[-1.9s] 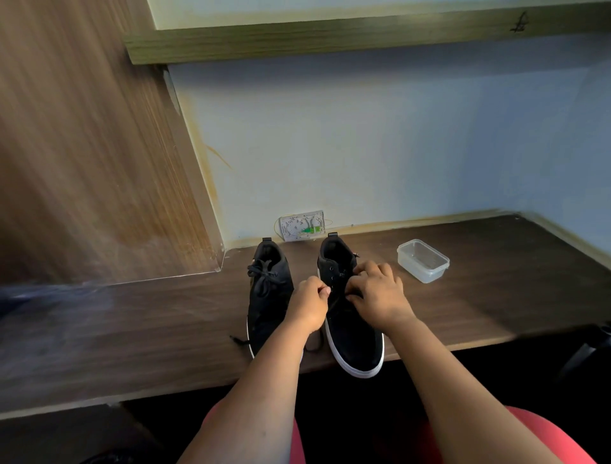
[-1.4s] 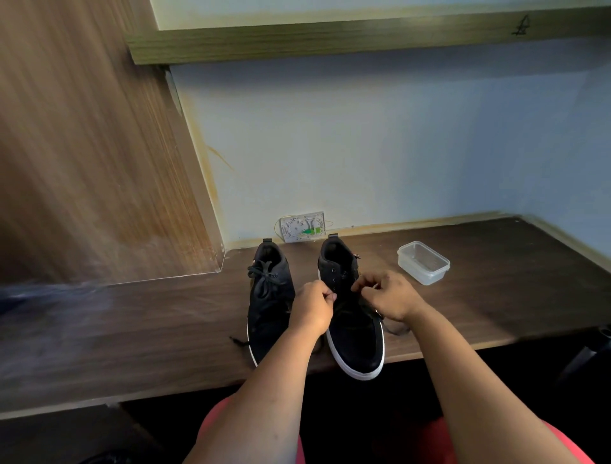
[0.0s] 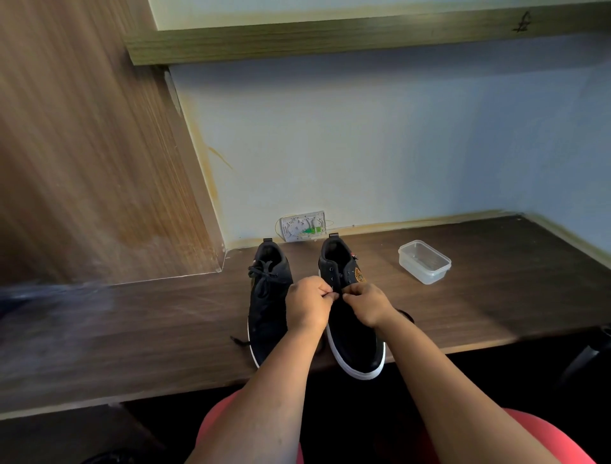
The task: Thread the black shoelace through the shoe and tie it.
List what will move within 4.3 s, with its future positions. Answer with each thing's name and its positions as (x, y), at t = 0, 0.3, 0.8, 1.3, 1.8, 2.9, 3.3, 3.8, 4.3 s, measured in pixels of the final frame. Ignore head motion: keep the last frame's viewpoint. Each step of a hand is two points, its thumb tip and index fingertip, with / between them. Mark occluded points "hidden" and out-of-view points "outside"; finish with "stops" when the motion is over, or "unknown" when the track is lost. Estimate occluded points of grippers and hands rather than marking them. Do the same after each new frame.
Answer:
black shoelace: (341, 296) (341, 297) (364, 279) (349, 299) (368, 286) (344, 296) (344, 295) (349, 295) (351, 305)
left hand: (335, 292)/(331, 292) (338, 293)/(334, 293) (315, 277)/(322, 292) (341, 282)/(327, 287) (329, 286)/(322, 303) (316, 291)/(324, 303) (313, 291)/(314, 306) (340, 304)/(343, 287) (324, 300)/(320, 307)
right hand: (344, 294)/(339, 294) (346, 297)/(343, 291) (423, 252)/(414, 251) (352, 296)/(360, 298) (443, 236)/(436, 244) (365, 294)/(366, 295) (370, 270)/(371, 275) (347, 290)/(346, 295) (384, 288)/(384, 290)

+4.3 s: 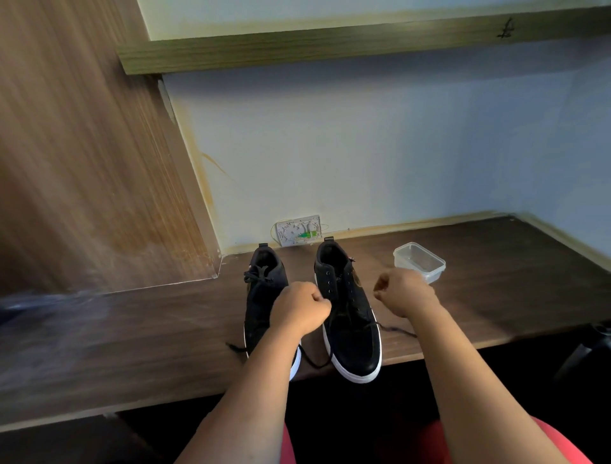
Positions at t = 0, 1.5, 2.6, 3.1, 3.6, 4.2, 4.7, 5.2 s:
black shoelace: (347, 308) (350, 272) (341, 290) (350, 293) (354, 292) (363, 294) (371, 287) (348, 299)
left hand: (320, 304)/(316, 310) (338, 258)/(338, 275) (336, 279)/(339, 285) (343, 285)/(345, 292) (348, 285)/(348, 285) (321, 271)/(333, 281) (315, 272)/(326, 282) (326, 280)/(333, 276)
right hand: (379, 290)/(379, 293) (360, 264)/(361, 282) (344, 290)/(350, 275) (361, 290)/(367, 272) (361, 283)/(369, 274) (366, 277)/(371, 279) (479, 269)/(473, 264) (366, 289)/(369, 295)

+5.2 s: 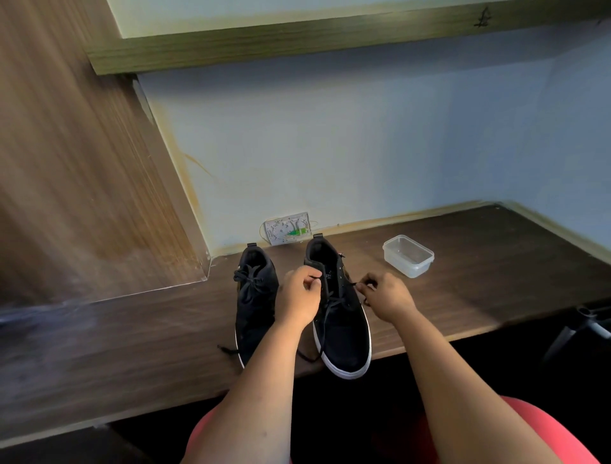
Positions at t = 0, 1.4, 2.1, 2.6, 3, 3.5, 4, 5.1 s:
black shoelace: (339, 295) (352, 291) (353, 286) (341, 280) (339, 283) (338, 281) (338, 288) (330, 284)
left hand: (316, 277)/(322, 273) (323, 285)/(346, 279) (340, 281)/(345, 272) (335, 286)/(337, 267) (333, 285)/(335, 270) (335, 274)/(338, 279) (338, 287)/(334, 290) (309, 213)/(318, 223)
right hand: (356, 284)/(359, 290) (359, 275)/(354, 282) (358, 272)/(355, 280) (349, 273)/(335, 275) (345, 272)/(335, 278) (347, 275)/(337, 281) (347, 274)/(338, 283) (345, 271)/(332, 261)

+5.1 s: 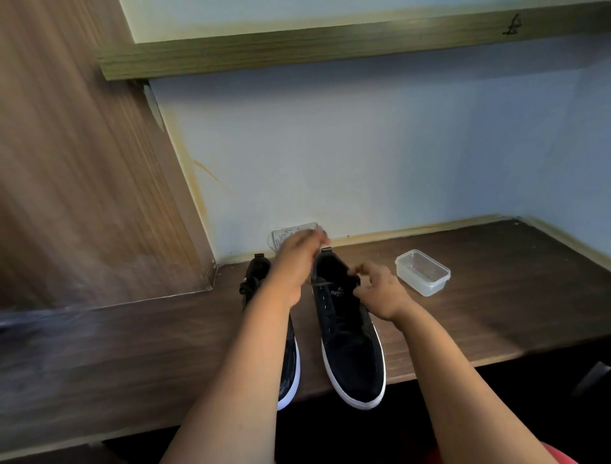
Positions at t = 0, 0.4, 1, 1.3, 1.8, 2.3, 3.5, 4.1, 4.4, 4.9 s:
black shoelace: (341, 304) (362, 298) (346, 297) (341, 296) (334, 306) (329, 309) (334, 315) (340, 318) (342, 311) (354, 306)
left hand: (321, 227)/(330, 239) (328, 240)/(332, 256) (335, 265)/(332, 286) (324, 261)/(318, 293) (321, 302)/(322, 305) (315, 307)/(320, 309) (330, 305)/(316, 300) (327, 316)/(314, 322) (310, 303)/(305, 317) (281, 295)/(271, 304)
right hand: (356, 288)/(343, 277) (379, 263)/(369, 270) (344, 285)/(344, 285) (340, 289)/(344, 299) (338, 296)/(336, 291) (330, 304)/(326, 298) (363, 276)/(348, 273) (355, 311)/(360, 311) (372, 292)/(374, 296) (382, 295)/(381, 282)

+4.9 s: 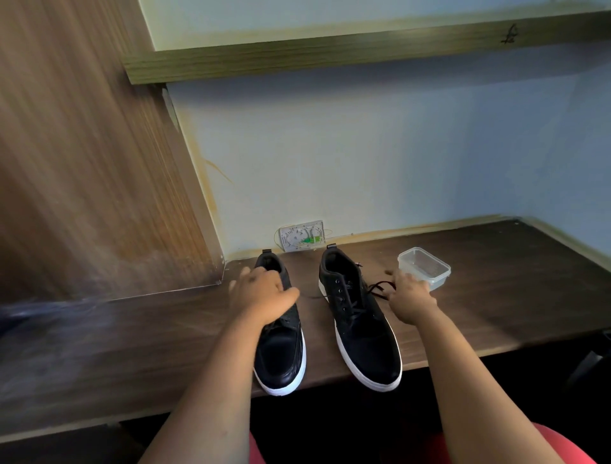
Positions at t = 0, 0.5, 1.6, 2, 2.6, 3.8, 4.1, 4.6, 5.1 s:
black shoelace: (358, 298) (352, 301) (349, 295) (348, 261) (339, 264) (325, 289) (327, 288) (330, 288) (356, 270)
black sneaker with white sole: (360, 323) (363, 322) (338, 326) stops
left hand: (290, 286)/(280, 295) (327, 291)/(325, 295) (327, 267)/(331, 270) (313, 254)/(319, 264) (308, 254)/(312, 267) (312, 285)/(314, 295) (313, 284)/(315, 288) (325, 275)/(316, 284) (321, 273)/(306, 291)
right hand: (386, 289)/(385, 277) (371, 290)/(372, 296) (365, 282)/(363, 294) (384, 255)/(385, 277) (364, 261)/(366, 278) (328, 285)/(326, 281) (329, 288)/(325, 283) (331, 284)/(332, 280) (398, 253)/(393, 251)

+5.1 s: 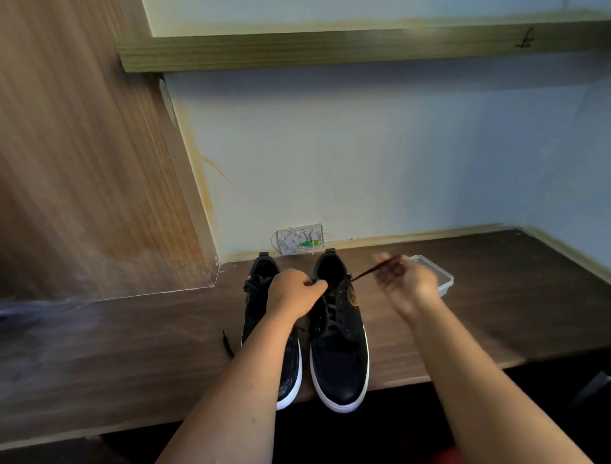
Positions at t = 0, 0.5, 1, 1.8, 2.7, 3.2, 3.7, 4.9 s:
black shoelace: (357, 278) (328, 302) (358, 290) (338, 294) (350, 277) (355, 301) (347, 301) (361, 304)
left hand: (320, 280)/(304, 299) (316, 284)/(311, 300) (333, 288)/(313, 305) (326, 272)/(327, 287) (324, 258)/(334, 269) (322, 278)/(335, 266) (335, 287)/(339, 296) (341, 290)/(343, 296)
right hand: (402, 262)/(397, 260) (333, 297)/(333, 296) (386, 262)/(382, 266) (349, 287)/(341, 267) (354, 285)/(349, 265) (359, 295)/(364, 312) (351, 300)/(354, 309) (381, 304)/(376, 306)

